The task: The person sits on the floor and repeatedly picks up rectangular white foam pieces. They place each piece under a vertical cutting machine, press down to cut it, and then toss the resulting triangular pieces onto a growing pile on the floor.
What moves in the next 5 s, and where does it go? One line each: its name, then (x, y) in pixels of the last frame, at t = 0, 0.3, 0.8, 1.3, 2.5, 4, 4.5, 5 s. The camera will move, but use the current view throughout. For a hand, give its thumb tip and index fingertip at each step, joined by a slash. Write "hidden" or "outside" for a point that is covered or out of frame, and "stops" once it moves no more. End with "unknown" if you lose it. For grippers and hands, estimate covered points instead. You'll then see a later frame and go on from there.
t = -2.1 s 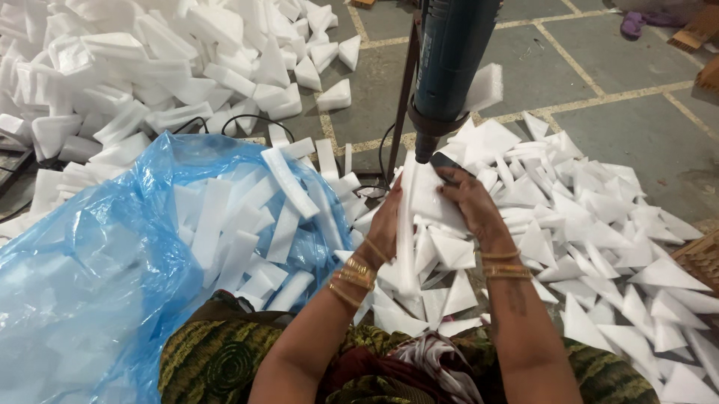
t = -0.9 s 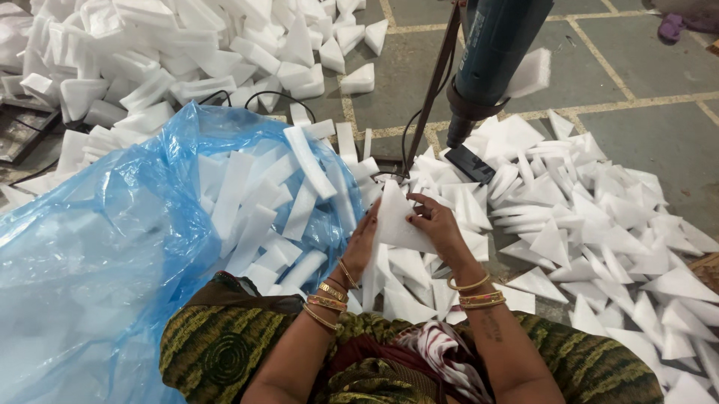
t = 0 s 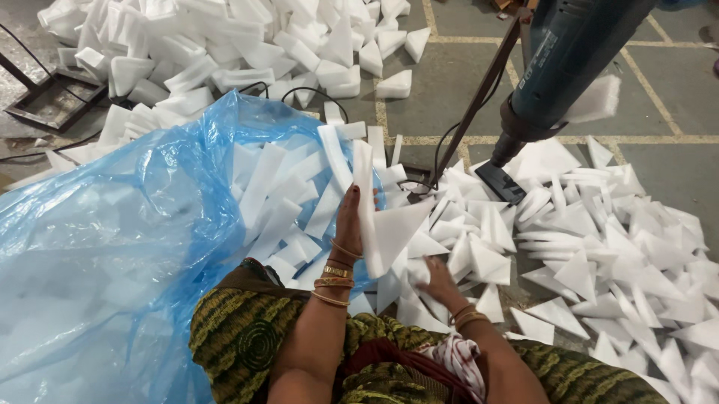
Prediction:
long white foam strip: (364, 208) (366, 216) (374, 227) (392, 243) (448, 223) (430, 264) (423, 264) (429, 241)
white foam triangle: (395, 230) (393, 239) (395, 255) (411, 269) (476, 251) (456, 293) (447, 286) (454, 238)
white foam triangle: hidden hidden hidden (458, 217) (471, 201) (462, 242) (469, 240) (477, 233)
left hand: (355, 189)/(366, 180) (358, 194)/(362, 185) (370, 203)/(375, 195) (403, 212)/(402, 192) (449, 191)/(461, 173) (434, 230)/(442, 209) (433, 238)/(448, 229) (413, 219)/(429, 223)
right hand: (413, 285)/(423, 253) (419, 292)/(416, 258) (423, 276)/(426, 253) (473, 225)/(470, 204) (484, 209)/(479, 189) (468, 242)/(466, 217) (508, 218)/(489, 208) (511, 231)/(499, 214)

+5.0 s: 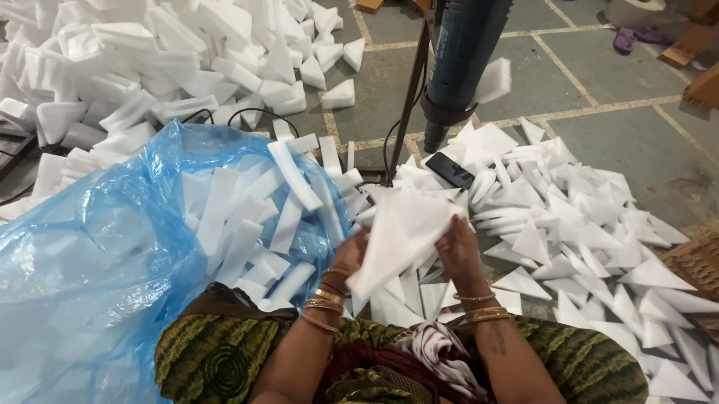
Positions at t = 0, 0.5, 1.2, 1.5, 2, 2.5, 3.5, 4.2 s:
long white foam strip: (384, 241) (420, 241) (417, 248) (418, 236) (418, 171) (410, 229) (400, 252) (380, 227)
white foam triangle: (407, 233) (398, 255) (398, 262) (398, 249) (393, 174) (391, 236) (380, 259) (374, 225)
left hand: (364, 223)/(382, 223) (394, 251)/(391, 219) (398, 251)/(398, 222) (399, 234)/(399, 206) (396, 153)/(400, 129) (391, 222)/(392, 198) (384, 247)/(387, 215) (354, 212)/(358, 197)
right hand: (456, 217)/(444, 203) (435, 218)/(429, 213) (425, 222)/(410, 216) (427, 211)/(415, 200) (458, 130)/(406, 136) (433, 207)/(408, 189) (407, 238)/(397, 206) (382, 250)/(386, 210)

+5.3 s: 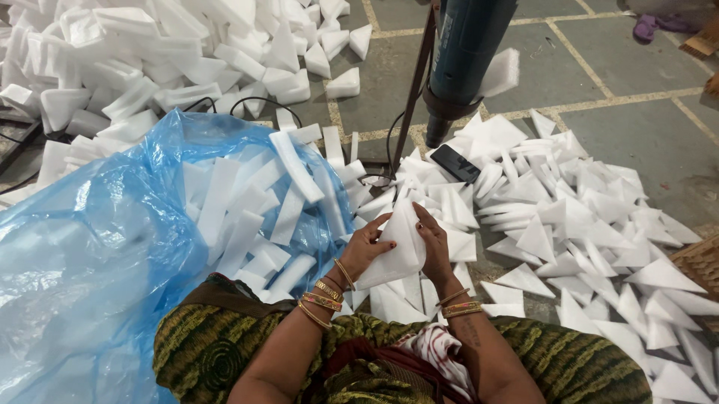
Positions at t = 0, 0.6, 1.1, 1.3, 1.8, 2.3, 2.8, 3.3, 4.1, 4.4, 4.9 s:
long white foam strip: (413, 242) (414, 242) (415, 243) (415, 244) (416, 243) (427, 198) (425, 185) (405, 243) (396, 247) (391, 238) (382, 230)
white foam triangle: (395, 249) (396, 247) (397, 250) (396, 253) (395, 251) (403, 207) (402, 193) (388, 248) (376, 256) (374, 244) (373, 230)
left hand: (395, 245)/(394, 214) (404, 255)/(393, 214) (400, 250)/(393, 214) (394, 239)/(394, 214) (392, 235)/(396, 217) (405, 188)/(410, 171) (402, 174)/(404, 158) (385, 232)/(388, 210) (375, 238)/(380, 214) (370, 227)/(371, 202) (366, 219)/(359, 192)
right hand: (419, 229)/(412, 208) (418, 226)/(411, 210) (419, 226)/(410, 208) (419, 226)/(410, 207) (422, 223)/(412, 208) (455, 175)/(430, 163) (452, 166)/(423, 152) (415, 234)/(406, 201) (421, 228)/(399, 203) (415, 219)/(399, 205) (385, 236)/(391, 210)

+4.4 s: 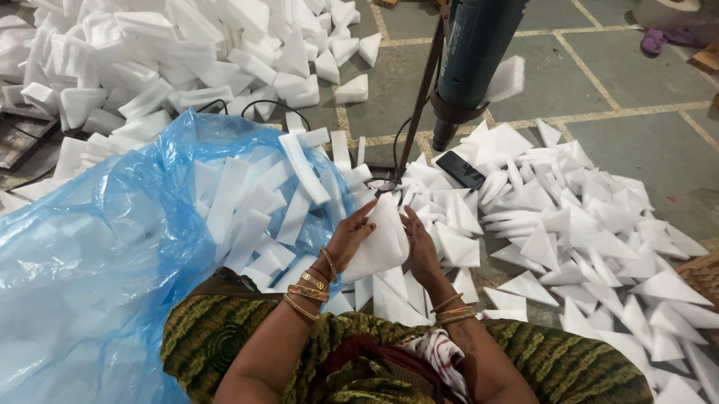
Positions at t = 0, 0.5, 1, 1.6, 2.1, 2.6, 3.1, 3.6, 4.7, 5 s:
long white foam strip: (395, 238) (386, 229) (386, 233) (383, 227) (403, 200) (412, 189) (394, 219) (393, 225) (378, 225) (378, 226)
white foam triangle: (379, 244) (377, 230) (377, 234) (374, 229) (401, 203) (411, 195) (393, 225) (392, 230) (374, 229) (375, 229)
left hand: (375, 226)/(376, 202) (371, 218)/(365, 192) (368, 227)/(363, 201) (360, 223)/(359, 209) (387, 199)/(377, 192) (399, 193)/(388, 184) (385, 232)/(379, 217) (387, 235)/(381, 220) (382, 231)/(363, 210) (382, 231)/(363, 212)
right hand: (419, 219)/(403, 207) (390, 236)/(396, 210) (404, 226)/(395, 214) (401, 232)/(399, 215) (445, 202)/(425, 188) (435, 194)/(437, 171) (410, 222)/(411, 205) (417, 219)/(411, 210) (424, 231)/(395, 215) (422, 230)/(393, 219)

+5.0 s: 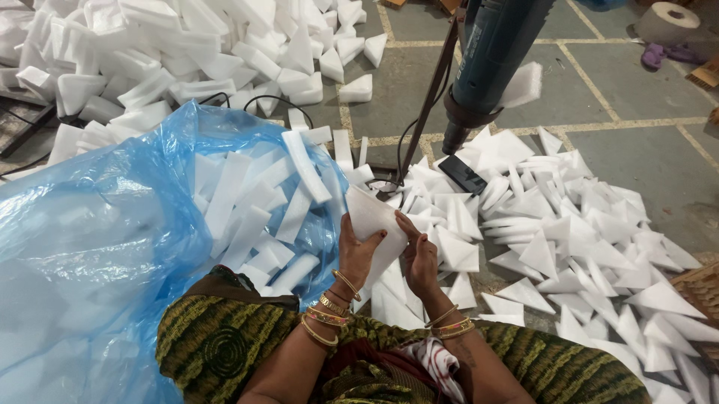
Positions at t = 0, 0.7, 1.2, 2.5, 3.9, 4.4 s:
long white foam strip: (380, 227) (381, 225) (380, 232) hidden (35, 84) (35, 84)
white foam triangle: (376, 230) (377, 228) (375, 236) hidden (35, 84) (35, 84)
long white foam strip: hidden hidden hidden hidden (359, 230) (386, 249)
white foam triangle: hidden hidden hidden hidden (399, 237) (401, 214)
left hand: (384, 233)/(365, 212) (363, 222)/(366, 203) (367, 228)/(370, 221) (276, 276)/(256, 262) (344, 197)/(332, 183) (380, 208)/(372, 195)
right hand: (425, 233)/(396, 221) (436, 227)/(414, 206) (424, 220)/(412, 207) (371, 279)/(383, 245) (395, 242)/(411, 225) (394, 228)/(407, 212)

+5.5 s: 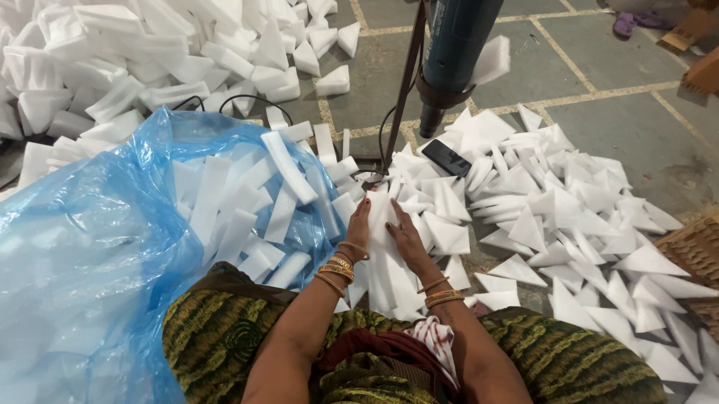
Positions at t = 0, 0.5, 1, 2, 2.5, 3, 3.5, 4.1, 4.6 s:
long white foam strip: (376, 249) (374, 252) (379, 252) (424, 192) (381, 251) (381, 259) (358, 237) (325, 205) (328, 201)
white foam triangle: (391, 219) (398, 230) (401, 229) (443, 171) (401, 224) (396, 228) (380, 217) (357, 214) (356, 227)
left hand: (370, 201)/(375, 194) (374, 198)/(381, 191) (374, 201)/(382, 191) (418, 125)/(433, 128) (375, 194)/(382, 186) (371, 199)/(378, 192) (342, 196)/(347, 197) (316, 185)/(322, 176) (319, 188)/(324, 185)
right hand: (387, 225)/(394, 198) (402, 223)/(401, 210) (405, 223)/(403, 214) (447, 149)/(442, 142) (401, 213)/(400, 197) (396, 219)/(394, 205) (391, 221)/(391, 206) (393, 242)/(395, 228) (385, 295)/(394, 264)

